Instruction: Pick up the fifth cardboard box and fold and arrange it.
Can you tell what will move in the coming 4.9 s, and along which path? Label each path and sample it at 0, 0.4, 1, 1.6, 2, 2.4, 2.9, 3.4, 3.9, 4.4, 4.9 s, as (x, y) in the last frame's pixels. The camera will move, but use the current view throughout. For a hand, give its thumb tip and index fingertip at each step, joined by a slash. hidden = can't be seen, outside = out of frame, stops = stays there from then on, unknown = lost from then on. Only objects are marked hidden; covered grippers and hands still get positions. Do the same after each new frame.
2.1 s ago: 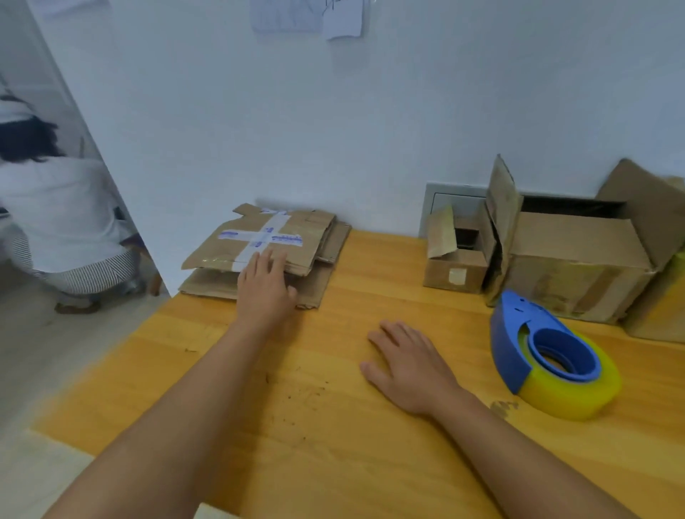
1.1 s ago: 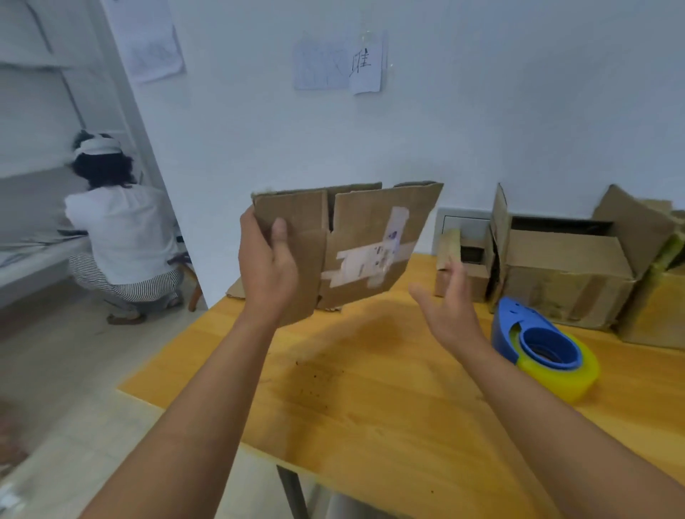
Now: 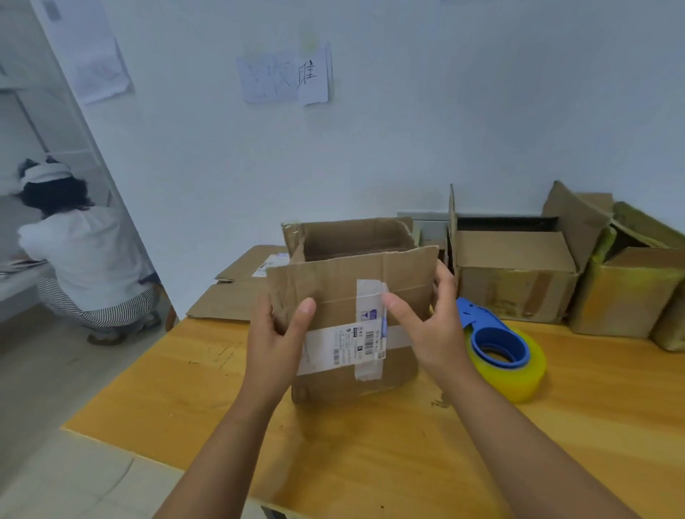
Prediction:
small cardboard box with white tape and shipping label: (353, 310) (351, 314) (352, 316) (351, 316) (339, 317) (333, 315) (345, 313) (344, 312) (357, 308) (367, 306) (363, 305)
left hand: (308, 302)/(301, 291) (296, 295)/(301, 288) (304, 288)/(300, 266) (323, 294)/(309, 263) (316, 300)/(291, 262) (317, 294)/(291, 256) (328, 285)/(306, 257) (319, 284)/(298, 260) (338, 290)/(307, 261) (350, 292)/(317, 263) (310, 268)/(316, 254)
right hand: (387, 299)/(425, 258) (397, 287)/(404, 268) (386, 292)/(398, 266) (380, 297)/(398, 241) (361, 291)/(370, 259) (363, 291)/(371, 262) (375, 297)/(385, 259) (369, 333)/(386, 310) (378, 336)/(395, 312) (386, 317)/(420, 288) (376, 295)/(384, 257)

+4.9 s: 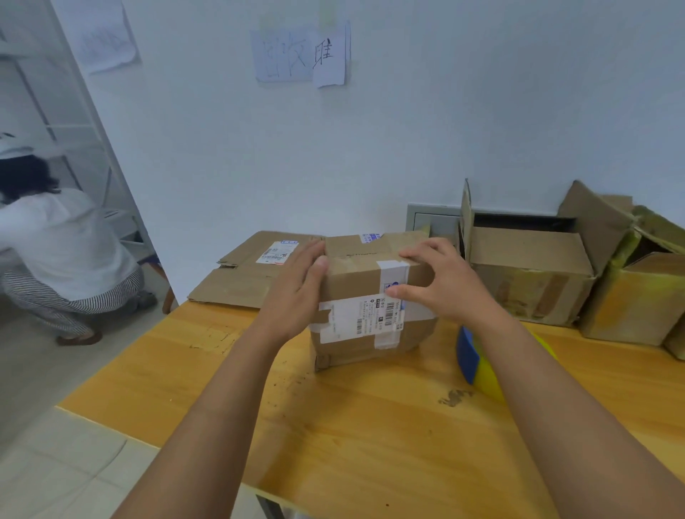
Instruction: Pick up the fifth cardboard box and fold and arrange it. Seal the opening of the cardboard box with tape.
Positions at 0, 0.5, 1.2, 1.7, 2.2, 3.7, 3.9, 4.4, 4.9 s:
small cardboard box with white tape and shipping label: (375, 297) (373, 294) (368, 294) (364, 293) (372, 303) (381, 318) stops
blue tape dispenser with yellowish tape roll: (492, 358) (492, 358) (492, 358) (492, 358) (492, 358) (492, 358) (492, 358) (515, 346) (543, 349)
left hand: (322, 256)/(328, 242) (304, 263)/(312, 276) (308, 281)/(313, 279) (343, 344)/(312, 293) (326, 311)/(300, 282) (370, 296)/(346, 267) (376, 289)/(367, 265) (394, 315)/(383, 271) (395, 316)/(385, 272)
right hand: (388, 288)/(398, 249) (388, 286)/(397, 238) (385, 286)/(396, 238) (382, 298)/(396, 247) (392, 331)/(399, 272) (406, 283)/(409, 268) (411, 284)/(414, 263) (468, 329)/(495, 321) (472, 342)/(493, 303)

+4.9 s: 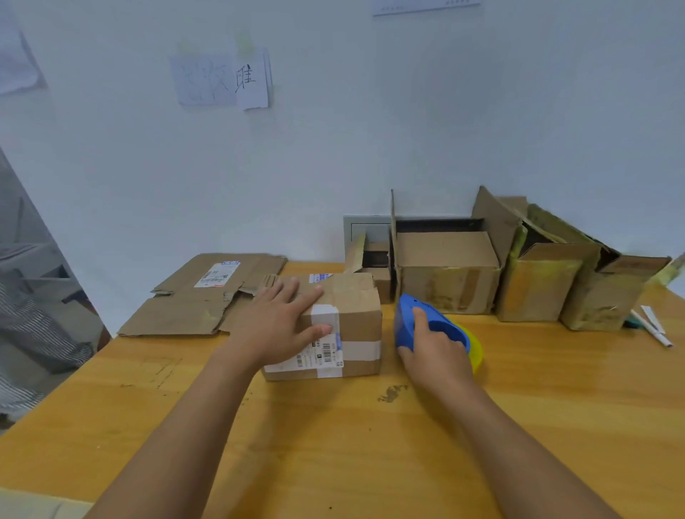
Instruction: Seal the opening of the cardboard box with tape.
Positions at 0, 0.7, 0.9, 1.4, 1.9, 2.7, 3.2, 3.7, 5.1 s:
blue tape dispenser with yellowish tape roll: (437, 337) (260, 236) (278, 241) (267, 241) (261, 238) (240, 237) (244, 236) (271, 244) (239, 260)
left hand: (327, 325)/(318, 283) (325, 321)/(319, 288) (323, 320)/(309, 287) (326, 318)/(312, 282) (285, 299)/(295, 281) (267, 266)/(275, 265) (258, 282)/(257, 278) (248, 276)/(242, 285) (291, 321)/(272, 280)
right hand: (403, 340)/(419, 301) (347, 231)/(348, 213) (356, 221)/(346, 214) (330, 226)/(331, 210) (327, 227)/(321, 209) (325, 228)/(316, 207) (313, 232)/(303, 212) (318, 231)/(308, 214) (304, 229)/(302, 220)

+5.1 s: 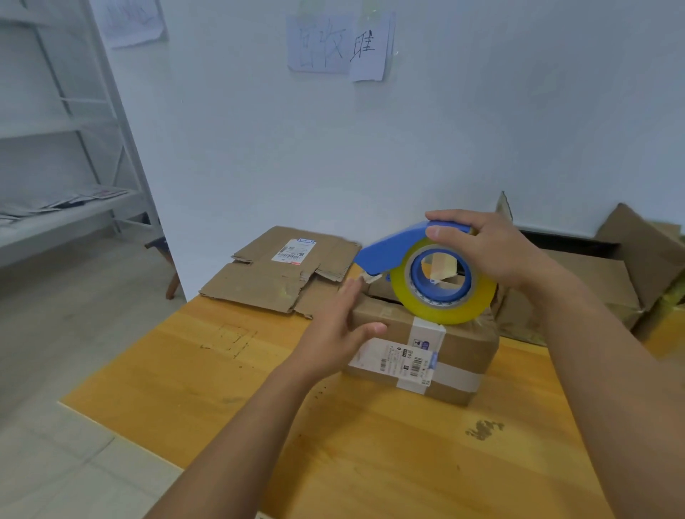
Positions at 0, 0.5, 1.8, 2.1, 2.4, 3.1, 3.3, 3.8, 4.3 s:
small cardboard box with white tape and shipping label: (417, 342) (415, 342) (420, 340) (418, 338) (416, 337) (418, 325) (422, 322) stops
blue tape dispenser with yellowish tape roll: (432, 272) (428, 269) (497, 285) (493, 283) (515, 287) (554, 332) (548, 336) (565, 361) (564, 397)
left hand: (391, 326)/(371, 274) (395, 296)/(386, 272) (410, 307)/(399, 277) (437, 328)/(413, 295) (432, 326)/(407, 289) (471, 354)/(440, 296) (465, 352)/(456, 287) (471, 351)/(465, 304) (474, 353)/(471, 304)
right hand: (428, 226)/(421, 215) (426, 221)/(423, 212) (483, 240)/(473, 229) (479, 238)/(469, 226) (515, 245)/(498, 232) (571, 309)/(563, 277) (559, 313)/(560, 279) (586, 365)/(586, 316) (592, 399)/(594, 360)

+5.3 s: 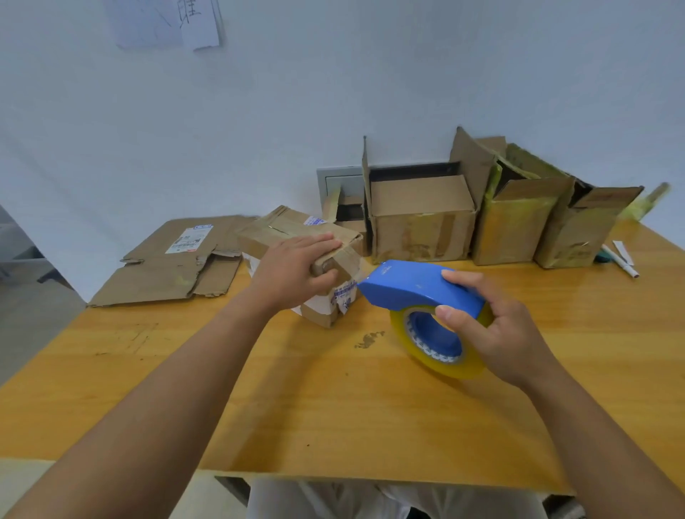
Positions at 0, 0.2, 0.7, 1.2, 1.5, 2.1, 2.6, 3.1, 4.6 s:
small cardboard box with white tape and shipping label: (301, 263) (304, 266) (302, 265) (313, 261) (309, 254) (305, 254) (289, 254) (288, 251) (294, 259)
blue tape dispenser with yellowish tape roll: (431, 316) (442, 330) (409, 327) (421, 303) (411, 288) (417, 290) (400, 290) stops
left hand: (336, 271)/(339, 239) (338, 273)/(340, 241) (352, 263)/(339, 250) (335, 290)/(335, 246) (344, 289)/(328, 255) (319, 291)/(311, 262) (300, 270)/(297, 251) (329, 268)/(298, 252) (311, 302)/(297, 255)
right hand: (442, 313)/(440, 277) (450, 319)/(445, 285) (384, 285)/(389, 278) (424, 275)/(434, 258) (407, 275)/(424, 254) (420, 287)/(433, 263) (408, 295)/(422, 265) (406, 297)/(415, 267) (402, 291)/(415, 260)

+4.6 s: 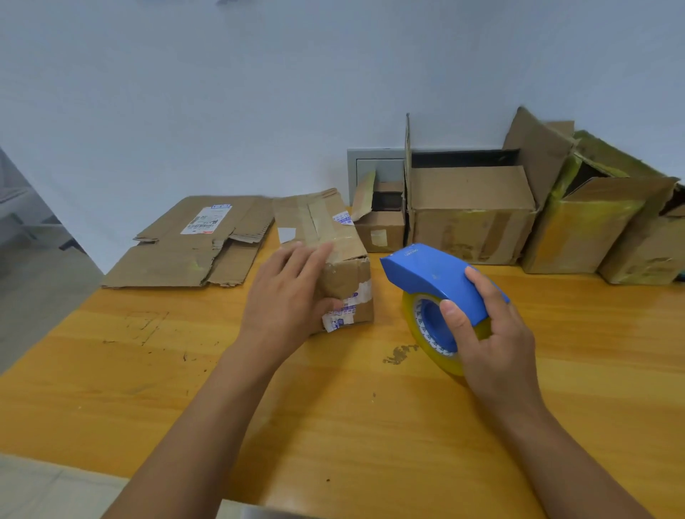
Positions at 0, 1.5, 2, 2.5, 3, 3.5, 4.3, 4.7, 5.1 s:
small cardboard box with white tape and shipping label: (323, 260) (289, 274) (289, 274) (289, 274) (289, 274) (289, 274) (287, 279) (291, 273) (302, 265)
blue tape dispenser with yellowish tape roll: (444, 306) (339, 212) (338, 213) (339, 214) (386, 233) (368, 243) (374, 254) (358, 255) (402, 271)
left hand: (338, 306)/(324, 251) (259, 188)/(286, 211) (262, 203)/(271, 220) (263, 229)/(269, 224) (259, 242)/(263, 246) (247, 264)/(254, 268) (273, 268)/(260, 232) (290, 281)/(285, 259) (289, 284)/(284, 257)
right hand: (452, 308)/(467, 269) (367, 174)/(354, 147) (368, 174)/(354, 145) (346, 173)/(341, 141) (394, 189)/(377, 163) (368, 205)/(344, 179) (382, 216)/(363, 192) (360, 214)/(351, 192) (412, 238)/(395, 207)

